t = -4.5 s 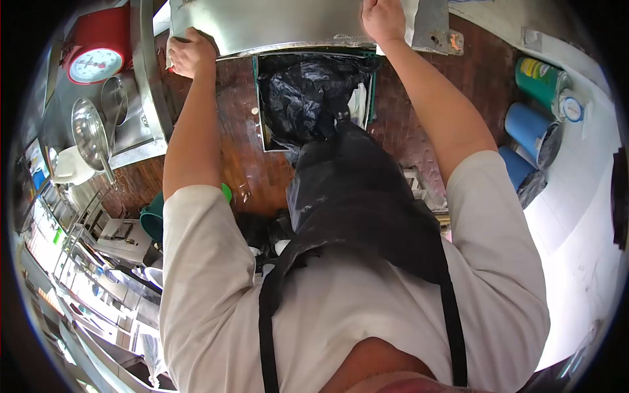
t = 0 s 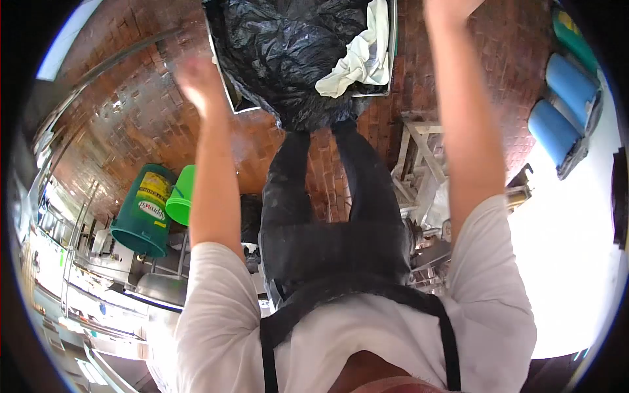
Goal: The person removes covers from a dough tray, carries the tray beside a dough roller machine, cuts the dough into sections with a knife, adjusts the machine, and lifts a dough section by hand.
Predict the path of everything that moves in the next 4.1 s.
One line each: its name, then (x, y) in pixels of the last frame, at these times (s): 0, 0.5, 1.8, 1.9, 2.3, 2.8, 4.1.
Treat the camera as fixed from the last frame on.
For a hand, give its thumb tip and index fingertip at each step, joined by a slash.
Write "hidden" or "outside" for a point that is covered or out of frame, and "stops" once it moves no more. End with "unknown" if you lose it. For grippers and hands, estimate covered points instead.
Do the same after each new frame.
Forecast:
black plastic sheet: (290, 54) (289, 75) (318, 143) (366, 293) hidden hidden (606, 226)
white cloth: (362, 57) (351, 66) (433, 179) (457, 203) (543, 269) (592, 252) (576, 291)
left hand: (238, 65)/(225, 69) (263, 96)/(236, 98) (193, 283)/(184, 260) (164, 358)/(147, 335) unknown
right hand: outside (352, 68)/(357, 62) (446, 213)/(441, 199) (467, 224)/(462, 208) (561, 274)/(563, 257) (604, 257)/(603, 244) (569, 307)/(560, 310)

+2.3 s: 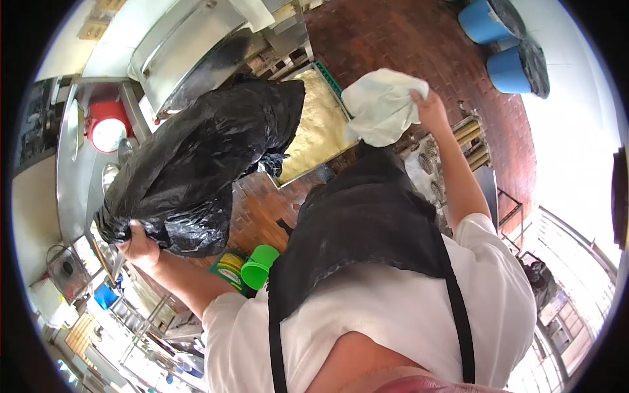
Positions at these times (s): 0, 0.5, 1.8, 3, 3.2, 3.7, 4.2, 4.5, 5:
black plastic sheet: (197, 157) outside (543, 47) (581, 215) (580, 222) (575, 246) (571, 247) (569, 246) (569, 255)
white cloth: (381, 105) (466, 59) (573, 113) (573, 239) (569, 257) (543, 289) (509, 306) (505, 306) (510, 291)
left hand: (133, 218)/(117, 205) outside (567, 46)/(570, 52) (592, 228)/(589, 229) (597, 234)/(594, 235) (587, 260)/(584, 261) (588, 259)/(585, 259) (587, 258)/(583, 257) (582, 269)/(579, 269)
right hand: (412, 92)/(414, 89) (491, 42)/(486, 43) (591, 130)/(593, 149) (581, 233)/(583, 244) (577, 261)/(577, 268) (543, 309)/(540, 315) (505, 334)/(501, 337) (502, 335)/(497, 340) (521, 326)/(516, 329)

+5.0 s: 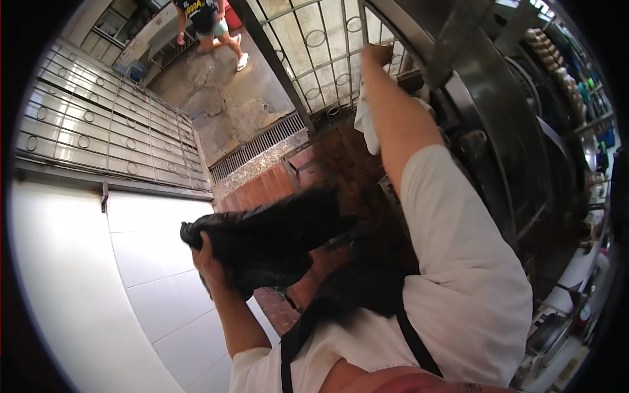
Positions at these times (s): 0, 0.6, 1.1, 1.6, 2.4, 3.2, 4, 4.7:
black plastic sheet: (267, 239) (266, 277) (352, 309) (414, 302) (412, 293) (406, 304) (379, 318) (418, 324)
left hand: (202, 231)/(208, 221) (291, 322)/(267, 291) (336, 304)/(341, 292) (415, 333)/(408, 302) (392, 307)/(391, 290) (396, 323)/(394, 304) (365, 327)/(356, 319) (359, 320)/(348, 301)
right hand: (370, 47)/(383, 47) (302, 248)/(295, 230) (355, 330)/(359, 316) (426, 308)/(429, 286) (412, 314)/(417, 293) (434, 299)/(424, 281) (417, 330)/(440, 295) (429, 323)/(461, 297)

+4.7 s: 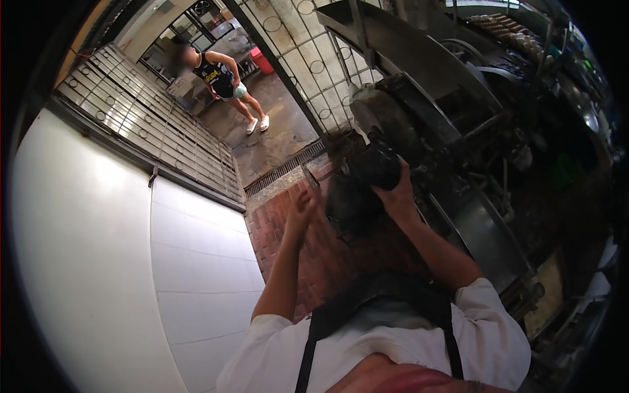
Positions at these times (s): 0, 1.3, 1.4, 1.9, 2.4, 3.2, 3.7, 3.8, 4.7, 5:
black plastic sheet: (360, 187) (340, 184) (332, 183) (307, 103) (391, 109) hidden hidden hidden hidden hidden
left hand: (321, 206)/(314, 192) (332, 217)/(339, 203) (325, 213)/(335, 202) (304, 128)/(290, 120) (385, 100)/(391, 96) (348, 103)/(345, 99) (398, 241)/(401, 241) (408, 262)/(412, 262) (531, 356)/(532, 352) (532, 348)/(532, 344)
right hand: (371, 187)/(392, 157) (363, 204)/(366, 190) (359, 211)/(357, 197) (429, 125)/(436, 105) (429, 133)/(437, 108) (426, 127)/(438, 103) (447, 295)/(455, 281) (448, 345)/(457, 333) outside unknown

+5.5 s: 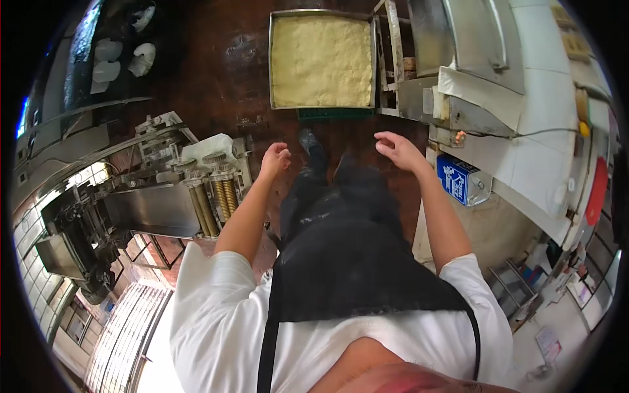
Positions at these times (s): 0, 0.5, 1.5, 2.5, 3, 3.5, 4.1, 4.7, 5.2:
metal tray of dough: (322, 61) (322, 61) (326, 79) (325, 110) (322, 121) (329, 146) (325, 234) (308, 299) (268, 308)
left hand: (287, 150)/(286, 146) (291, 106)/(290, 110) (296, 123)/(291, 123) (295, 146)/(296, 149) (305, 152)/(293, 157) (324, 183)/(316, 185) (339, 267)/(338, 270) (336, 316)/(338, 318) (298, 324)/(303, 325)
right hand: (377, 148)/(376, 139) (350, 104)/(351, 110) (365, 121)/(366, 122) (365, 133)/(368, 128) (370, 137)/(373, 128) (388, 138)/(388, 129) (354, 207)/(348, 199) (310, 285)/(304, 282) (261, 295)/(256, 293)

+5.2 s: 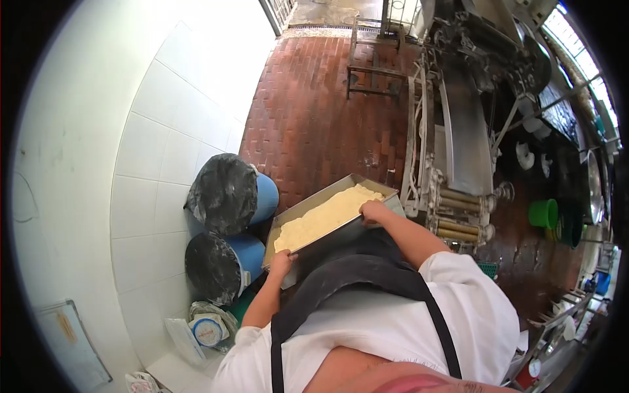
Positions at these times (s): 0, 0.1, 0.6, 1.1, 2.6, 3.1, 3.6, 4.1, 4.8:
metal tray of dough: (329, 218) (326, 209) (318, 156) (334, 103) (370, 20) (370, 29) (368, 37) (370, 36) (371, 32)
left hand: (296, 254)/(289, 257) (294, 242)/(287, 245) (280, 184)/(273, 186) (294, 113)/(289, 113) (328, 24)/(328, 25) (332, 32)/(326, 28) (322, 43)/(318, 44) (326, 45)/(322, 45) (326, 50)/(320, 49)
right hand: (366, 226)/(365, 217) (365, 214)/(365, 206) (353, 172)/(356, 166) (360, 120)/(371, 122) (386, 39)/(391, 39) (384, 59)/(387, 63) (392, 62)/(388, 65) (398, 56)/(396, 59) (398, 61)/(398, 64)

